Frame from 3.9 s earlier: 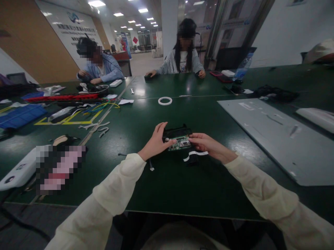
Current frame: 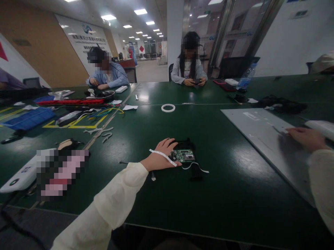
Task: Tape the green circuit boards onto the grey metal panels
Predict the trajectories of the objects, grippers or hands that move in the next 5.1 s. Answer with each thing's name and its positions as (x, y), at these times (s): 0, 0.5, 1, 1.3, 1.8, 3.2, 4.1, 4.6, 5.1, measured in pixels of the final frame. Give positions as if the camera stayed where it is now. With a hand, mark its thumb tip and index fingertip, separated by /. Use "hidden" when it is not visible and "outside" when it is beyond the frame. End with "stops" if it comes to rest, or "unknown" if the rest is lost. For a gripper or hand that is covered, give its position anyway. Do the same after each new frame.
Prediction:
green circuit board in black bracket: (183, 155) (184, 156) (183, 156) (183, 156) (183, 154) (184, 147) (184, 156) (183, 150) (181, 147)
grey metal panel: (277, 142) (277, 142) (277, 142) (277, 142) (277, 142) (277, 142) (286, 150) (287, 151) (274, 152)
white tape strip: hidden hidden hidden (198, 119) (162, 150) (163, 149) (167, 150) (164, 146) (162, 144)
white tape strip: (196, 165) (196, 165) (196, 165) (196, 165) (196, 165) (196, 165) (196, 165) (197, 160) (195, 156)
left hand: (181, 167)/(179, 144) (181, 167)/(179, 144) (181, 168)/(179, 144) (181, 167)/(179, 144) (180, 166)/(180, 144) (179, 165)/(179, 142) (180, 168)/(179, 139) (179, 161)/(176, 134) (177, 158)/(174, 131)

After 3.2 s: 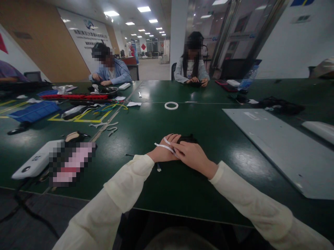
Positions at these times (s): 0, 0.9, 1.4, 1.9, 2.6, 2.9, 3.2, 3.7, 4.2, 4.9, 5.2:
green circuit board in black bracket: (188, 141) (188, 149) (188, 143) (187, 141) (184, 134) (183, 133) (184, 133) (185, 137) (190, 144) (193, 150) (192, 150)
grey metal panel: (279, 147) (283, 146) (284, 147) (273, 147) (248, 145) (234, 149) (227, 151) (208, 156) (200, 157) stops
white tape strip: (165, 147) (167, 147) (166, 145) (164, 144) (161, 139) (160, 137) (160, 137) (160, 138) (166, 143) (171, 148) (167, 147)
white tape strip: (169, 142) (172, 143) (170, 140) (167, 138) (164, 133) (162, 132) (163, 131) (164, 133) (169, 139) (176, 144) (173, 144)
white tape strip: (198, 158) (198, 158) (200, 153) (199, 149) (198, 143) (197, 142) (199, 142) (201, 146) (203, 156) (204, 161) (203, 161)
left hand: (183, 158)/(182, 137) (184, 161)/(183, 134) (183, 154)/(181, 128) (182, 151)/(179, 126) (179, 146)/(175, 120) (178, 144)/(175, 119) (179, 145)/(176, 119) (180, 147)/(177, 120) (184, 154)/(184, 128) (188, 162)/(189, 134) (183, 164)/(185, 133)
right hand: (176, 150)/(171, 146) (230, 135)/(234, 128) (233, 133)/(232, 129) (225, 134)/(221, 133) (211, 147)/(206, 149) (205, 165)/(199, 166) (205, 178)/(198, 178) (208, 208)/(204, 210) (205, 212)/(208, 216) (203, 210)/(207, 216) (203, 208)/(210, 216)

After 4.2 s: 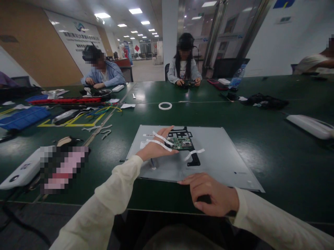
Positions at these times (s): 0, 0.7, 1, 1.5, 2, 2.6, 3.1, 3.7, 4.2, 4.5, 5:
green circuit board in black bracket: (182, 142) (185, 148) (184, 148) (184, 148) (184, 148) (185, 148) (184, 148) (184, 148) (184, 148) (186, 147) (188, 146)
white tape strip: (159, 143) (165, 147) (160, 147) (128, 159) (163, 145) (162, 144) (160, 144) (161, 145) (161, 145) (166, 145) (174, 153)
white tape strip: (162, 138) (169, 143) (166, 143) (136, 155) (168, 142) (166, 140) (164, 140) (165, 141) (165, 140) (167, 138) (175, 146)
white tape strip: (194, 153) (195, 158) (195, 158) (195, 158) (195, 158) (195, 158) (192, 159) (192, 160) (196, 158) (198, 150) (198, 149)
left hand: (177, 153)/(175, 127) (181, 160)/(181, 133) (177, 162)/(177, 132) (143, 174)/(151, 141) (175, 161)/(177, 132) (177, 160)/(179, 129) (176, 158)/(177, 130) (176, 158)/(176, 129) (176, 159)/(176, 130) (185, 147)/(185, 130) (189, 153)/(188, 154)
right hand: (196, 206)/(199, 210) (194, 205)/(199, 210) (194, 203)/(201, 209) (194, 202)/(201, 208) (193, 201)/(202, 208) (200, 157)/(194, 151) (196, 151)/(197, 154) (196, 156)/(199, 158) (197, 153)/(201, 157) (196, 146)/(200, 151) (193, 150)/(191, 146)

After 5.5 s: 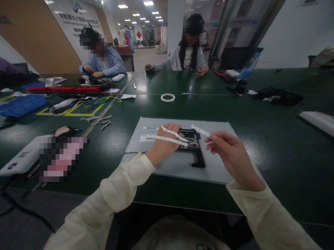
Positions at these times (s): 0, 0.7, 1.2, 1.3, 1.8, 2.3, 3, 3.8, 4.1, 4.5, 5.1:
green circuit board in black bracket: (190, 141) (187, 141) (187, 139) (187, 138) (184, 144) (192, 145) (199, 155) stops
white tape strip: (171, 140) (168, 143) (164, 146) (163, 147) (198, 113) (196, 133) (200, 139) (202, 135) (200, 134) (200, 138) (198, 138)
white tape strip: (174, 133) (174, 133) (174, 133) (174, 133) (163, 126) (181, 129) (182, 133) (183, 133) stops
white tape strip: (201, 131) (165, 150) (166, 150) (166, 149) (160, 143) (173, 143) (178, 144) stops
left hand: (181, 135)/(182, 131) (178, 135)/(181, 128) (178, 137)/(180, 128) (177, 136)/(179, 127) (171, 127)/(172, 122) (185, 131)/(189, 124) (189, 137)/(192, 131) (189, 136)/(190, 125) (189, 137)/(189, 122) (189, 136)/(192, 131) (189, 137)/(192, 131)
right hand: (205, 138)/(204, 141) (179, 150)/(184, 158) (178, 147)/(181, 151) (178, 149)/(183, 154) (208, 131)/(206, 132) (203, 137)/(202, 141) (203, 138)/(202, 144) (203, 135)/(203, 140) (202, 135)/(201, 139) (202, 138)/(201, 144) (201, 140)/(203, 146)

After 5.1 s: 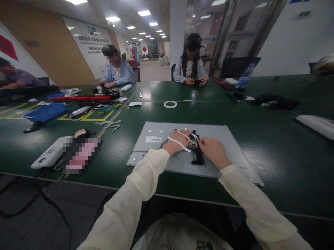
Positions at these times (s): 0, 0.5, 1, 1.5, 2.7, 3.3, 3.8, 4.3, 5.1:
white tape strip: (185, 136) (185, 135) (186, 135) (188, 138) (201, 142) (200, 154) stops
white tape strip: (179, 143) (179, 143) (179, 144) (177, 145) (171, 142) (184, 161) (185, 162) (178, 160) (177, 162)
left hand: (189, 138)/(192, 133) (189, 138)/(190, 133) (189, 139)/(192, 134) (193, 139)/(196, 136) (189, 130)/(194, 135) (194, 151)/(191, 154) (193, 152)/(190, 153) (187, 152)/(183, 153) unknown
right hand: (200, 141)/(202, 147) (202, 143)/(207, 147) (205, 144)/(199, 143) (205, 145)/(199, 144) (210, 143)/(212, 152) (204, 151)/(208, 157) (203, 153)/(208, 158) (210, 153)/(210, 152) (187, 168)/(186, 162)

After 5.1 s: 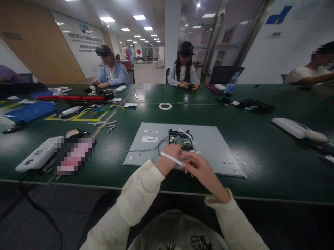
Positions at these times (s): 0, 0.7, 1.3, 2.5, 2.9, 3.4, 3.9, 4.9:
white tape strip: (173, 159) (173, 135) (164, 142) (163, 143) (162, 140) (163, 138) (163, 139) (164, 143)
right hand: (183, 164)/(181, 159) (177, 146)/(175, 141) (166, 148)/(162, 145) (164, 149)/(160, 146) (164, 149)/(160, 147) (164, 149)/(159, 146) (165, 150)/(160, 145) (164, 152)/(161, 148)

